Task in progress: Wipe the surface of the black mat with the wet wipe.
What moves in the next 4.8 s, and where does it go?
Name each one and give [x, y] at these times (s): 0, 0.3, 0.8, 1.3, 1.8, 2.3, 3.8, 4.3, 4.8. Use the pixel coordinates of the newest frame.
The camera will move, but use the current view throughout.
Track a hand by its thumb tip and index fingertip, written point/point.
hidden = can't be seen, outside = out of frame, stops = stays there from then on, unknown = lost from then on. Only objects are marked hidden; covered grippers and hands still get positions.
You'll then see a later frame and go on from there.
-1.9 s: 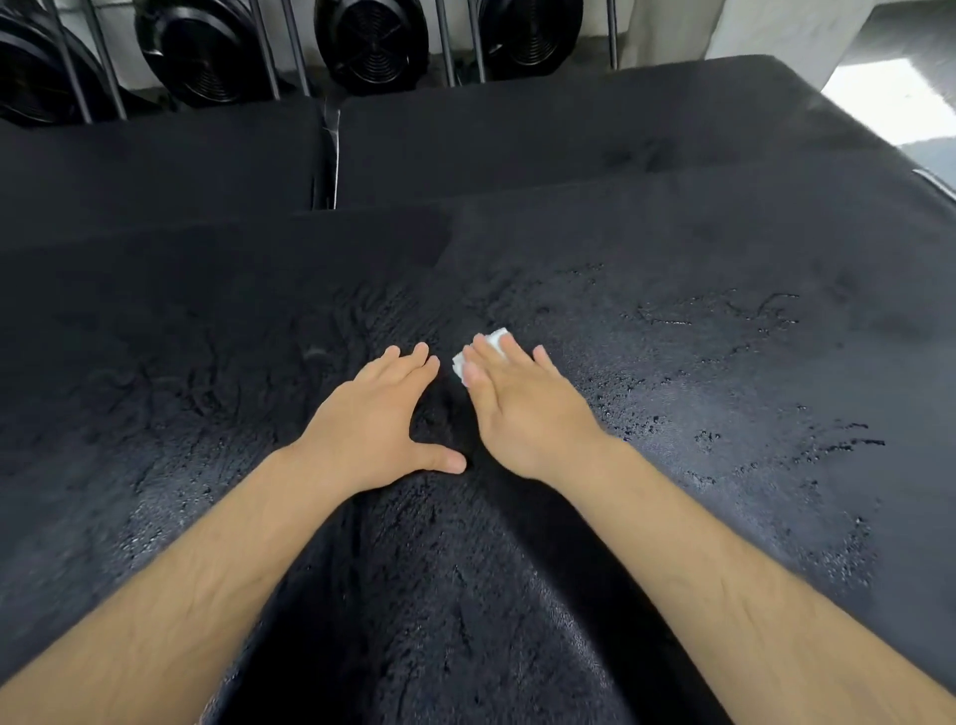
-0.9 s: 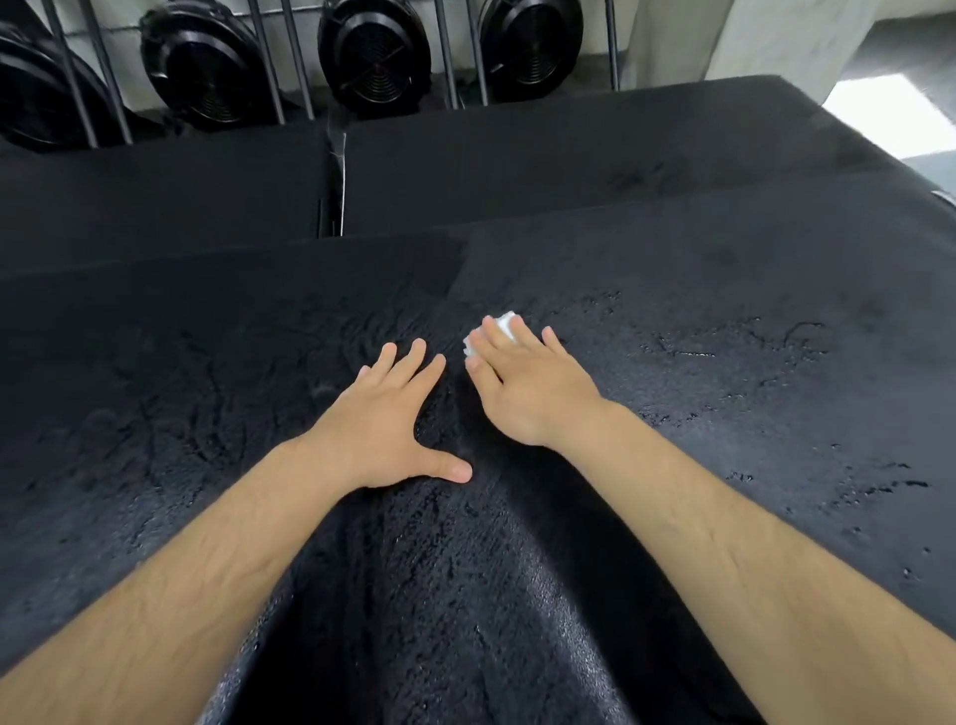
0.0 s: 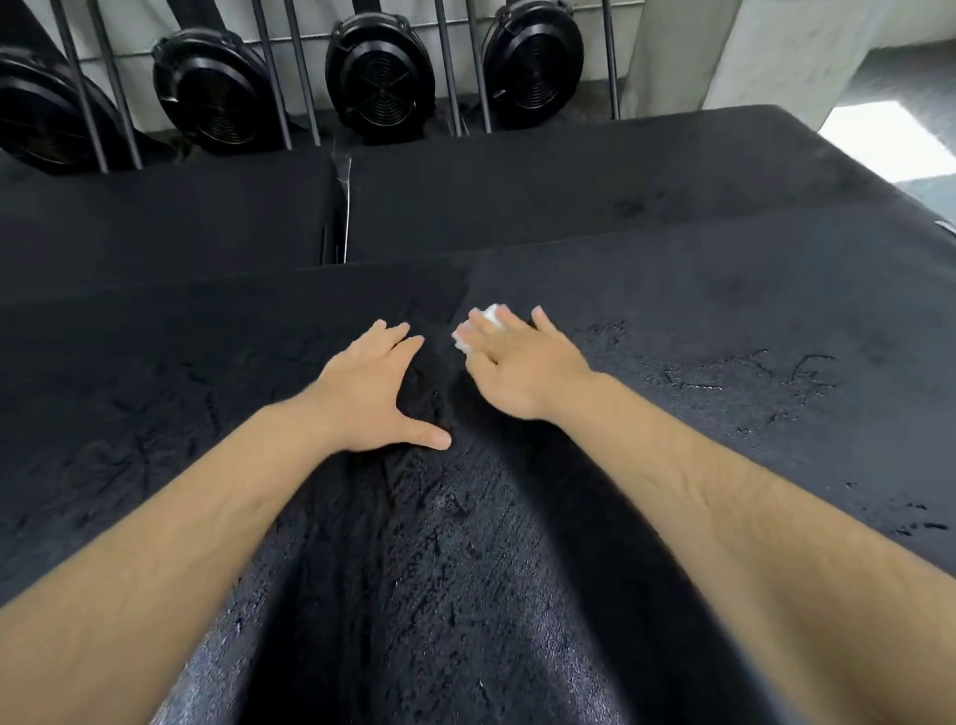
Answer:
white wet wipe: [481, 323] [483, 297] [454, 275] [481, 268] [509, 260] [487, 299] [564, 342] [532, 447] [562, 400]
left hand: [453, 439]/[418, 330] [452, 438]/[426, 328] [448, 440]/[423, 327] [447, 440]/[425, 327] [446, 436]/[425, 327] [450, 434]/[428, 329] [492, 469]/[461, 364] [492, 519]/[476, 420] [485, 580]/[477, 442]
right hand: [475, 350]/[462, 321] [476, 322]/[463, 301] [435, 306]/[427, 287] [486, 258]/[492, 264] [496, 272]/[487, 279] [459, 337]/[463, 329] [550, 366]/[537, 347] [497, 511]/[491, 453] [546, 446]/[532, 403]

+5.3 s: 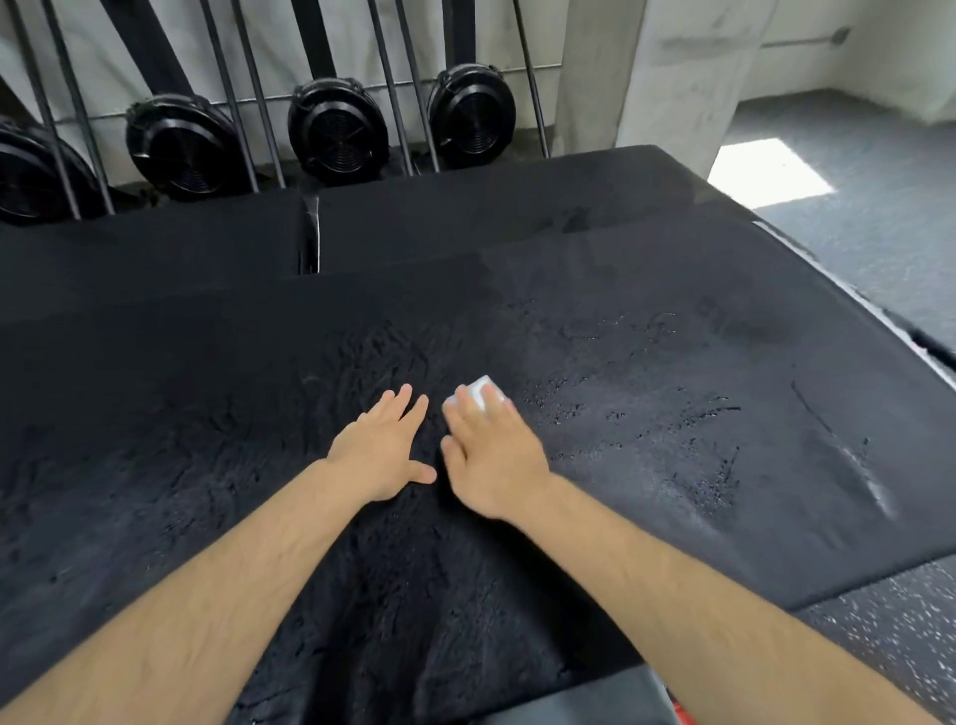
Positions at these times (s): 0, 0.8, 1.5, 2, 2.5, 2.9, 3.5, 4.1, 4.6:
white wet wipe: [475, 392] [477, 436] [492, 484] [540, 446] [528, 507] [557, 544] [584, 598] [592, 623] [649, 609]
black mat with white edge: [361, 389] [361, 389] [361, 389] [361, 389] [361, 389] [361, 389] [361, 389] [361, 389] [384, 434]
left hand: [436, 467]/[423, 388] [436, 470]/[439, 425] [456, 523]/[457, 465] [448, 536]/[453, 473] [513, 611]/[508, 512] [512, 618]/[503, 521] [510, 614]/[509, 526] [564, 646]/[587, 577] [531, 603]/[566, 557]
right hand: [449, 443]/[454, 413] [451, 482]/[458, 453] [474, 539]/[468, 496] [532, 469]/[519, 457] [517, 548]/[496, 513] [567, 567]/[533, 556] [611, 634]/[558, 603] [594, 697]/[560, 655] [662, 654]/[627, 628]

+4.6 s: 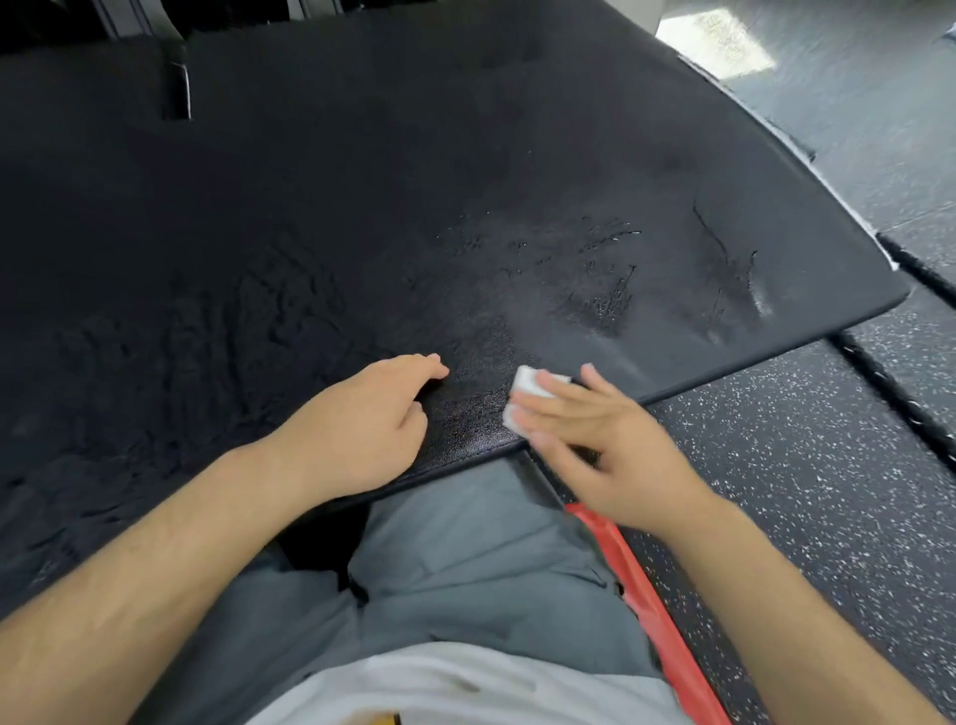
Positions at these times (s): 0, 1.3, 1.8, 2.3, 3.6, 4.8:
white wet wipe: [530, 393] [345, 423] [343, 467] [384, 417] [409, 301] [344, 267]
black mat with white edge: [281, 292] [172, 260] [216, 296] stops
left hand: [415, 399]/[453, 360] [181, 469]/[222, 434] [321, 510]/[327, 484] [313, 447]/[339, 437] [325, 325]/[329, 278] [331, 350]/[311, 247]
right hand: [540, 428]/[510, 414] [362, 486]/[331, 453] [344, 534]/[332, 514] [385, 451]/[370, 451] [375, 343]/[375, 312] [304, 314]/[317, 294]

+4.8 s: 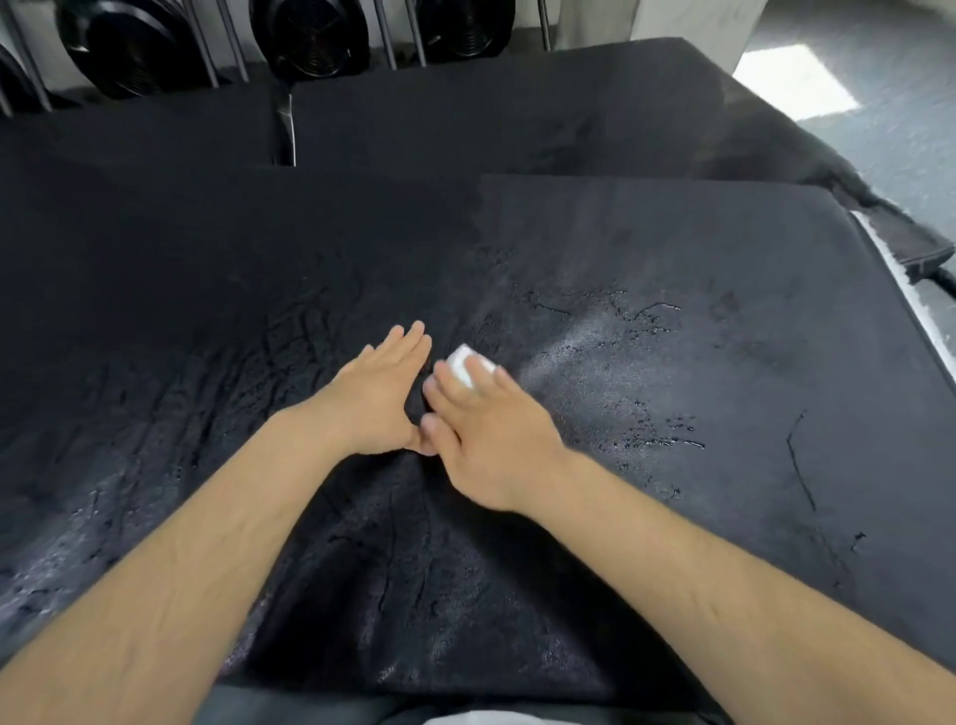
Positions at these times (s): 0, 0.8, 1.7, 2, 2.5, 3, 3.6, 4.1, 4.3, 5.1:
white wet wipe: [466, 363] [518, 304] [484, 271] [478, 249] [506, 233] [486, 213] [494, 191] [493, 176] [493, 170] [565, 184]
left hand: [442, 444]/[425, 329] [441, 440]/[430, 325] [449, 377]/[439, 270] [450, 379]/[427, 268] [448, 378]/[427, 271] [447, 381]/[430, 275] [453, 334]/[443, 238] stops
right hand: [431, 420]/[431, 383] [496, 340]/[491, 337] [463, 307]/[457, 279] [455, 283]/[450, 257] [468, 259]/[478, 264] [476, 236]/[470, 237] [487, 212]/[485, 214] [461, 191]/[463, 201] [495, 181]/[489, 189] [533, 196]/[531, 216]

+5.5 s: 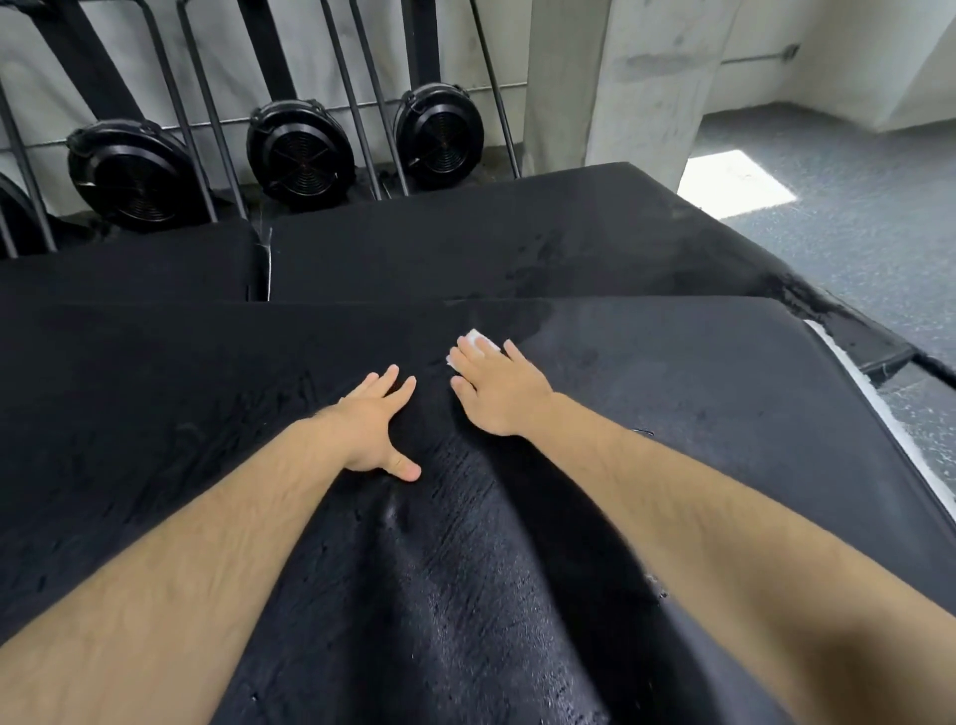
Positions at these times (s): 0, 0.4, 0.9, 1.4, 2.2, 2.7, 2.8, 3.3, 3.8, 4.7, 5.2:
white wet wipe: [474, 345] [511, 342] [479, 394] [539, 383] [488, 446] [548, 433] [529, 454] [523, 502] [537, 509] [567, 553] [502, 680]
left hand: [415, 476]/[410, 375] [453, 485]/[448, 416] [451, 478]/[446, 416] [444, 486]/[437, 433] [445, 500]/[438, 445] [446, 531]/[436, 471] [444, 534]/[435, 473] [456, 604]/[453, 530] [461, 631]/[459, 550] [428, 712]/[445, 617] outside/[442, 633]
right hand: [459, 376]/[459, 362] [505, 362]/[499, 360] [462, 435]/[463, 432] [536, 407]/[526, 396] [474, 492]/[470, 475] [542, 462]/[531, 447] [495, 496]/[494, 490] [529, 549]/[508, 516] [510, 562]/[511, 553] [566, 605]/[549, 585] outside

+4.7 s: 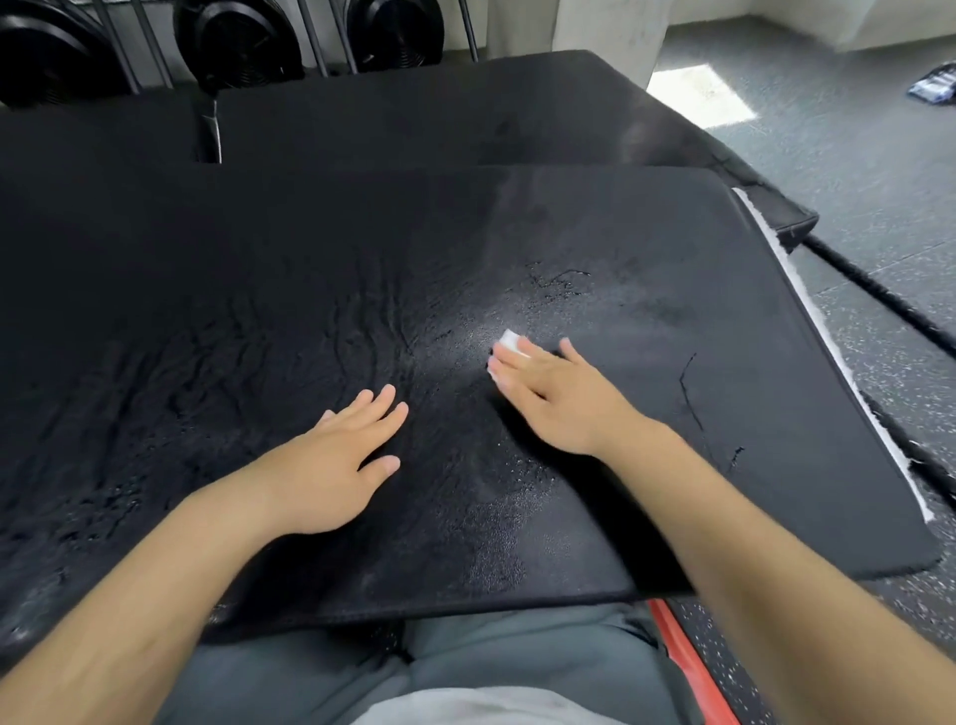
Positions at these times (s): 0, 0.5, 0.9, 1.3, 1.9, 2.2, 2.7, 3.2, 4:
white wet wipe: [508, 347] [452, 420] [472, 473] [490, 509] [366, 577] [575, 564] [584, 504] [548, 473] [518, 392]
left hand: [394, 454]/[407, 396] [386, 466]/[404, 404] [406, 529]/[424, 447] [380, 559]/[412, 480] [344, 555]/[415, 481] [368, 553]/[430, 490] [438, 522]/[494, 480] [459, 481]/[500, 453] [489, 477]/[484, 395]
right hand: [505, 376]/[495, 382] [443, 465]/[437, 471] [483, 509]/[463, 513] [510, 536]/[496, 559] [369, 651]/[357, 638] [603, 606]/[573, 618] [596, 559]/[559, 521] [520, 557]/[512, 501] [504, 431]/[491, 410]

